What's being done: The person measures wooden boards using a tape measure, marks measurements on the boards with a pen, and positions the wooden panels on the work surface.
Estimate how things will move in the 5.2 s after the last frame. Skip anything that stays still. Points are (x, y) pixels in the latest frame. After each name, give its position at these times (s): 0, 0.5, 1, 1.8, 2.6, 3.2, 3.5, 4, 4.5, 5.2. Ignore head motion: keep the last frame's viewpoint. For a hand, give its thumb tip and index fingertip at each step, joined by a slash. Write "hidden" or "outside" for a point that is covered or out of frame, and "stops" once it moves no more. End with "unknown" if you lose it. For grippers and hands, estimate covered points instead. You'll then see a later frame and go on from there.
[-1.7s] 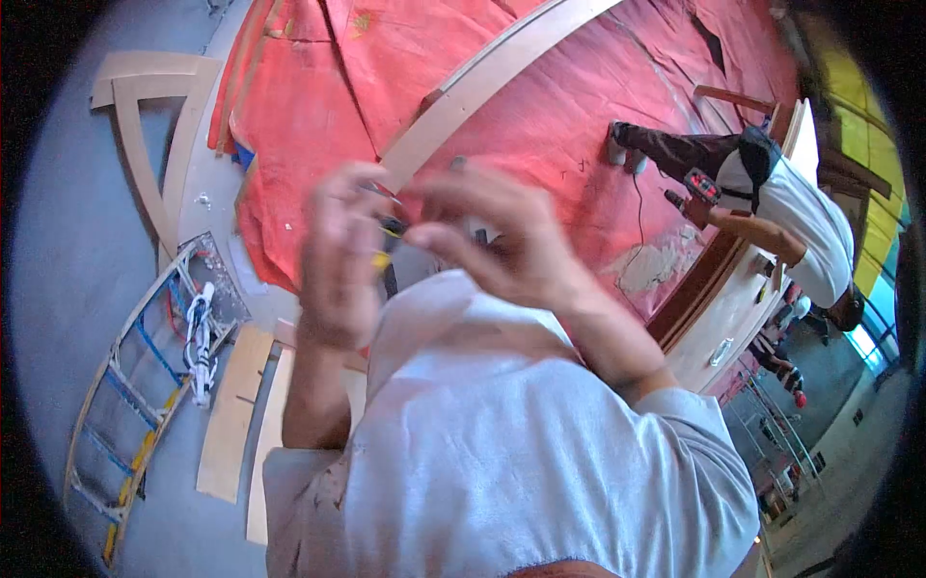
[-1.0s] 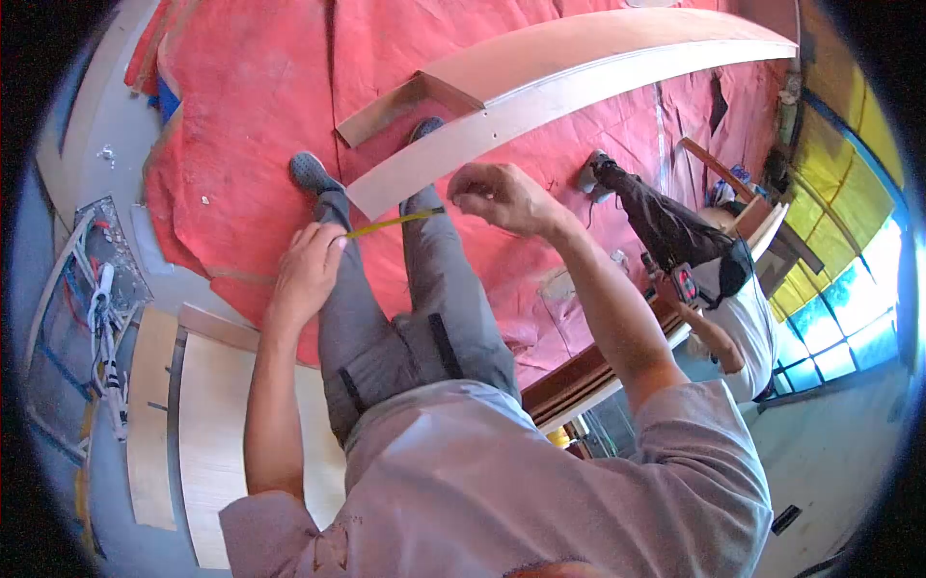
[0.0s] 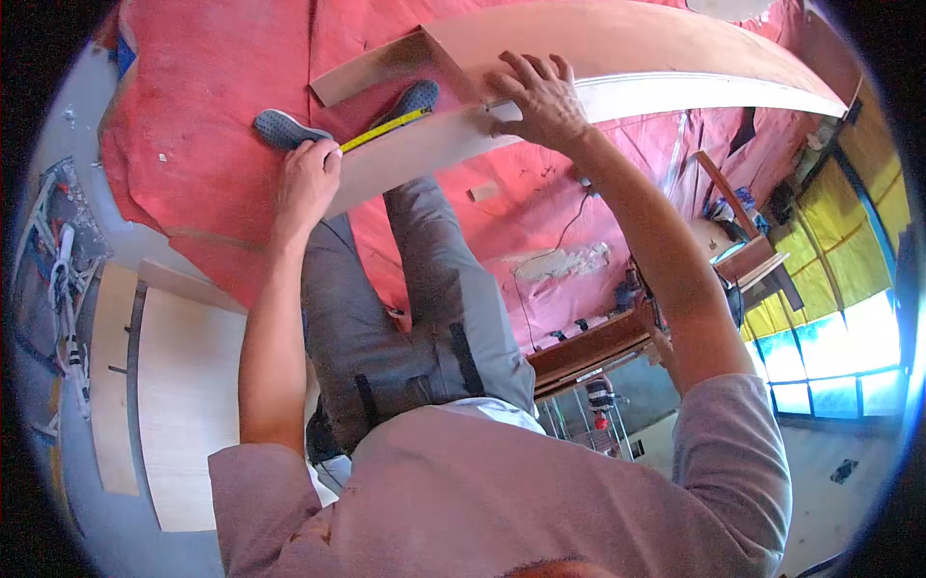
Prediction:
tape measure with yellow blade: (324, 153) (337, 143) (357, 130) (373, 138) (310, 169) (274, 197) stops
left hand: (337, 149)/(336, 146) (353, 136)/(349, 134) (373, 126)/(367, 124) (383, 132)/(384, 133) (320, 166)/(318, 162) (282, 194)/(280, 192) (283, 199)/(278, 196) (286, 196)/(281, 190) (284, 192)/(286, 188) (277, 195)/(284, 194)
right hand: (498, 126)/(494, 76) (496, 120)/(492, 79) (495, 119)/(490, 80) (494, 121)/(473, 87) (489, 122)/(471, 90) (482, 126)/(466, 88) (478, 131)/(461, 90) (481, 136)/(461, 92) stops

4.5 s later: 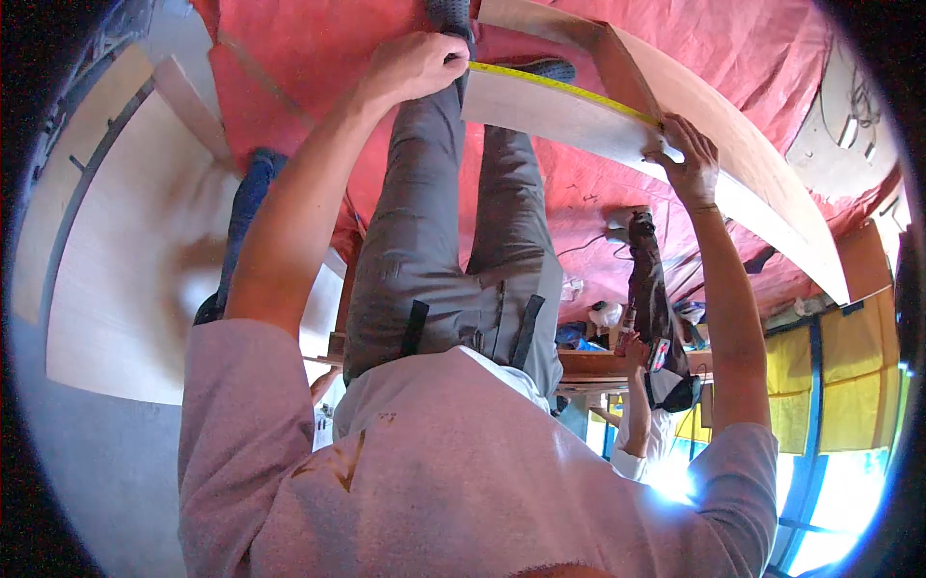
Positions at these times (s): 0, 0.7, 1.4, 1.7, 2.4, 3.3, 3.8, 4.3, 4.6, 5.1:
tape measure with yellow blade: (450, 61) (450, 64) (445, 66) (448, 68) (445, 73) (448, 74) (450, 74) (461, 53) (581, 390) (528, 467)
left hand: (463, 62)/(459, 61) (457, 59)/(455, 64) (471, 64)/(461, 75) (474, 66)/(464, 78) (481, 71)/(469, 84) unknown
right hand: (651, 155)/(667, 120) (646, 156)/(664, 119) (657, 153)/(668, 116) (659, 150)/(666, 114) (664, 151)/(666, 115) (667, 151)/(670, 120) (667, 152)/(671, 120) (683, 152)/(732, 113) (637, 425)/(637, 385) (547, 465)/(537, 441)

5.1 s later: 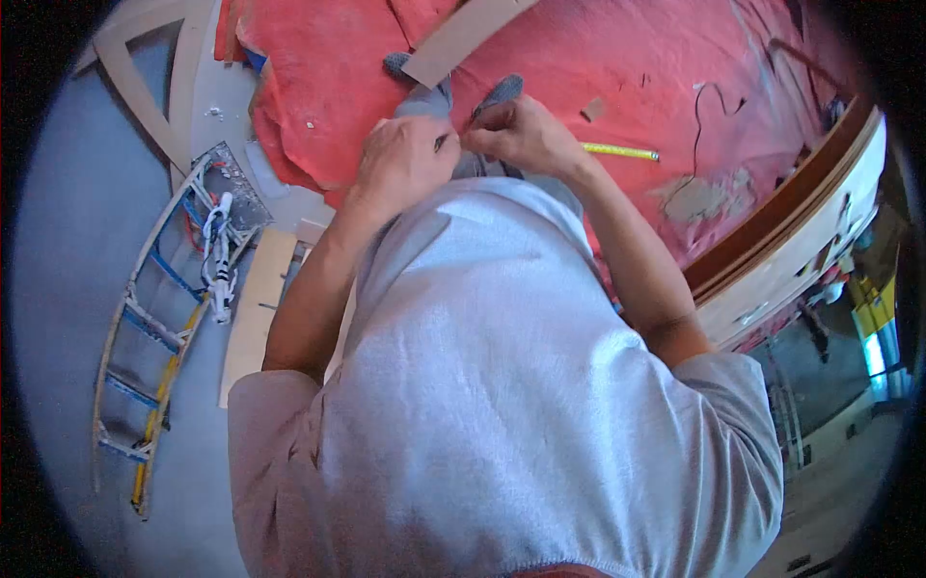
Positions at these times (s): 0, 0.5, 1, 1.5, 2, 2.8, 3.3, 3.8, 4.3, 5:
tape measure with yellow blade: (438, 143) (517, 193) (537, 190) (538, 194) (538, 203) (547, 205) (595, 205) (657, 200) (675, 143) (776, 116)
left hand: (453, 141)/(442, 139) (535, 199)/(518, 190) (554, 196)/(537, 194) (555, 200)/(539, 196) (555, 205)/(537, 202) (567, 209)/(547, 205) (600, 199)/(582, 195) (654, 194)/(632, 180) (670, 138)/(650, 130) (777, 129)/(769, 110)
right hand: (473, 139)/(475, 141) (557, 206)/(549, 200) (582, 208)/(572, 193) (584, 211)/(573, 195) (582, 220)/(574, 203) (588, 222)/(584, 206) (621, 220)/(618, 203) (676, 227)/(676, 216) (681, 199)/(683, 188) (775, 179)/(772, 171)

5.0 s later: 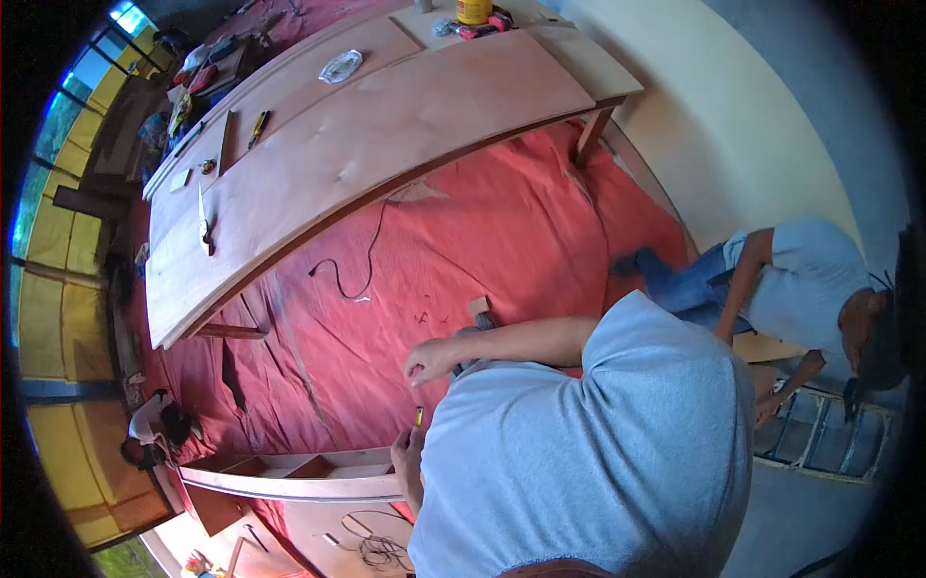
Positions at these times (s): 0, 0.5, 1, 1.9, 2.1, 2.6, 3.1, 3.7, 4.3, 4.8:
tape measure with yellow blade: (414, 436) (410, 326) (433, 195) (440, 137) (441, 137) (442, 131) (445, 122) (443, 148) (513, 138) (483, 281)
left hand: (413, 427)/(418, 436) (412, 319)/(413, 332) (442, 195)/(436, 202) (448, 131)/(445, 138) (446, 133)/(442, 140) (443, 138)/(437, 145) (446, 137)/(439, 146) (445, 155)/(439, 158) (526, 128)/(522, 139) (481, 264)/(487, 270)
right hand: (416, 387)/(410, 381) (421, 302)/(419, 302) (542, 158)/(540, 159) (584, 95)/(587, 98) (583, 98)/(587, 102) (581, 99)/(584, 104) (562, 84)/(568, 86) (508, 115)/(517, 118) (513, 84)/(523, 89) (478, 65)/(476, 47)

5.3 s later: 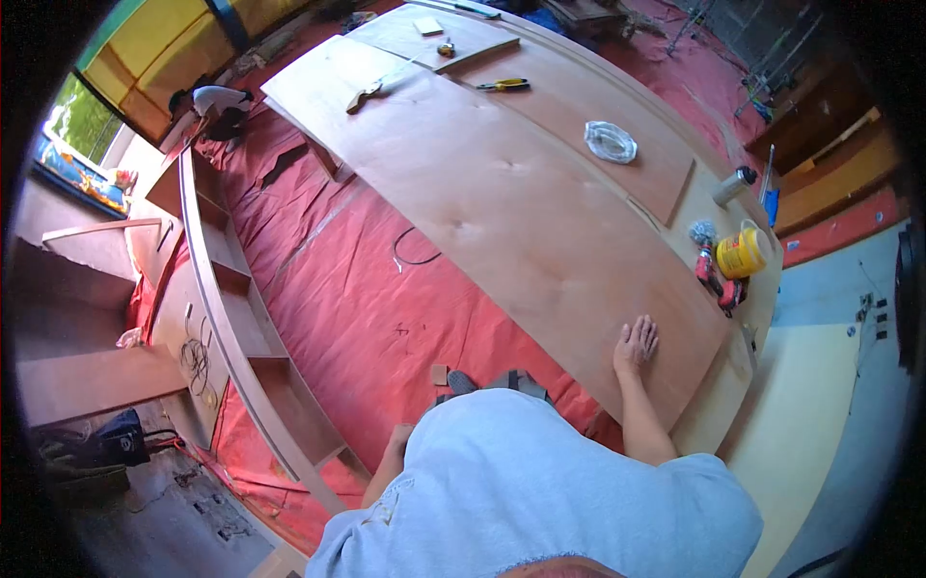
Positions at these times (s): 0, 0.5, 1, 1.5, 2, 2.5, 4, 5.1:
tape measure with yellow blade: (398, 410) (378, 410) (287, 315) hidden hidden hidden hidden hidden
long plywood panel: (485, 195) (485, 195) (485, 195) (485, 195) (386, 120) (394, 125) (411, 148) (425, 160)
left hand: (414, 429)/(420, 432) (383, 399)/(388, 397) (295, 304)/(297, 306) (250, 192)/(252, 196) (264, 85)/(261, 84) (281, 80)/(281, 83) (285, 88)/(282, 90) (293, 96)/(287, 95)
right hand: (622, 326)/(641, 315) (538, 272)/(558, 261) (393, 178)/(399, 161) (308, 145)/(310, 127) (301, 119)/(310, 105) (315, 124)/(312, 138) (338, 149)/(340, 156) (361, 172)/(363, 179)

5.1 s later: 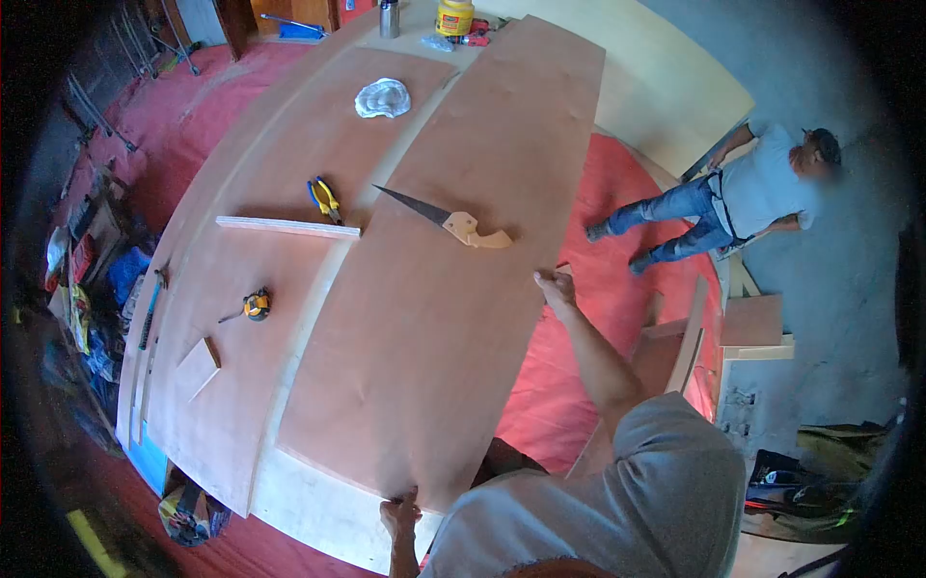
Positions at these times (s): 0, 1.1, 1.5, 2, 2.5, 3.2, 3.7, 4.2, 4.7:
tape measure with yellow blade: hidden hidden hidden hidden hidden outside outside outside (208, 544)
long plywood panel: (470, 231) (469, 237) (459, 251) (457, 259) stops
wide plywood panel: (282, 238) (282, 238) (282, 238) (206, 413) (174, 449) (209, 438) (253, 386) stops
small rectangular wood block: (197, 368) (197, 368) (197, 368) (197, 368) (197, 368) (190, 465) (177, 355) (194, 387) (194, 387)
left hand: (414, 490)/(413, 505) (359, 568)/(363, 561) (285, 559)/(299, 557) (226, 514)/(244, 521) (219, 527)/(228, 534) (224, 572)/outside outside (223, 570)/(228, 574) (199, 537)/(208, 534)
right hand: (534, 275)/(534, 275) (464, 459)/(503, 436) (440, 520)/(463, 500) (434, 546)/(452, 528) (315, 575)/(319, 566) (188, 519)/(170, 497) (158, 403)/(151, 372) (200, 422)/(200, 405) (205, 543)/(210, 540)

